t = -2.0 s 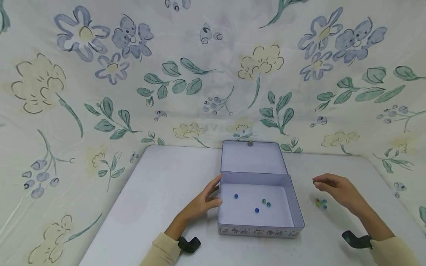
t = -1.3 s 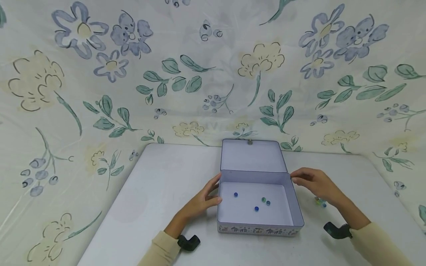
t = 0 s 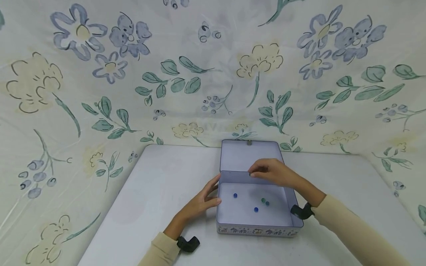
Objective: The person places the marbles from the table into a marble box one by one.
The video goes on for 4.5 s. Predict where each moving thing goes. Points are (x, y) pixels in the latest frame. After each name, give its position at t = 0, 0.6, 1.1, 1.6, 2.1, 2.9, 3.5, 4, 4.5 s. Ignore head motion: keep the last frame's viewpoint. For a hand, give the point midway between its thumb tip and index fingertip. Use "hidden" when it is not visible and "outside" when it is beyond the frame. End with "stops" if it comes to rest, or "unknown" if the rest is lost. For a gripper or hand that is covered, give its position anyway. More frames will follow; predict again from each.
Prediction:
green glass marble: (250, 174) (241, 180) (235, 185) (235, 187) (232, 191) (234, 190) (235, 190) (236, 193) (234, 194)
right hand: (238, 174) (228, 182) (226, 185) (225, 190) (224, 192) (226, 194) stops

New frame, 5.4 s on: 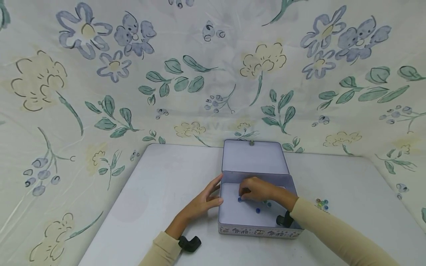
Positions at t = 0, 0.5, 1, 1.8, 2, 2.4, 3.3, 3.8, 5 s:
green glass marble: (242, 197) (265, 203) stops
right hand: (230, 196) (229, 191) (233, 185) (267, 174) (277, 175) (293, 176) (312, 192) (313, 195) (312, 198)

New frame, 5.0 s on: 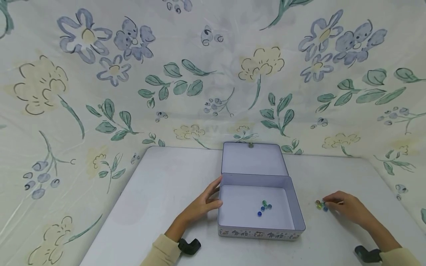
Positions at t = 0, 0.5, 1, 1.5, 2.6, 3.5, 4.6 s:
teal-blue glass marble: (325, 202) (325, 203) (327, 202) (327, 201) (306, 185) (282, 181) (250, 183)
right hand: (313, 201) (312, 201) (314, 200) (314, 198) (293, 183) (270, 180) (238, 182)

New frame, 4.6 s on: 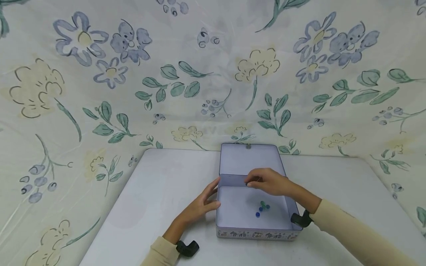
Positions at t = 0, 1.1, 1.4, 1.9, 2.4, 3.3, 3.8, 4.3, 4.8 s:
teal-blue glass marble: (247, 184) (236, 195) (235, 195) (237, 194) (237, 197) (239, 202) stops
right hand: (235, 183) (225, 194) (224, 194) (225, 193) (226, 196) (228, 201) (228, 202) (228, 202) (225, 195)

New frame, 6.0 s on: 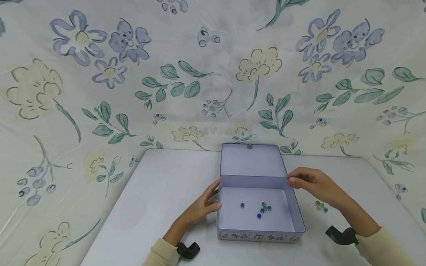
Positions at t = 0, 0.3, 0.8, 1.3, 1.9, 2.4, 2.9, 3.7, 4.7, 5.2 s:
right hand: (276, 180) (288, 183) (305, 183) (312, 190) (312, 199) (311, 202) (310, 207) (311, 209) (313, 205) (313, 205)

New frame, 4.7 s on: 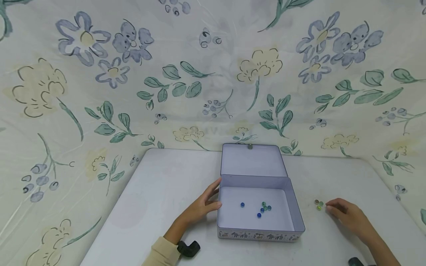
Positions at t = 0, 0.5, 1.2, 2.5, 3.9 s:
blue glass marble: (327, 207) (327, 206) (316, 197) (292, 188) (249, 178)
right hand: (313, 206) (313, 205) (302, 194) (279, 186) (237, 179)

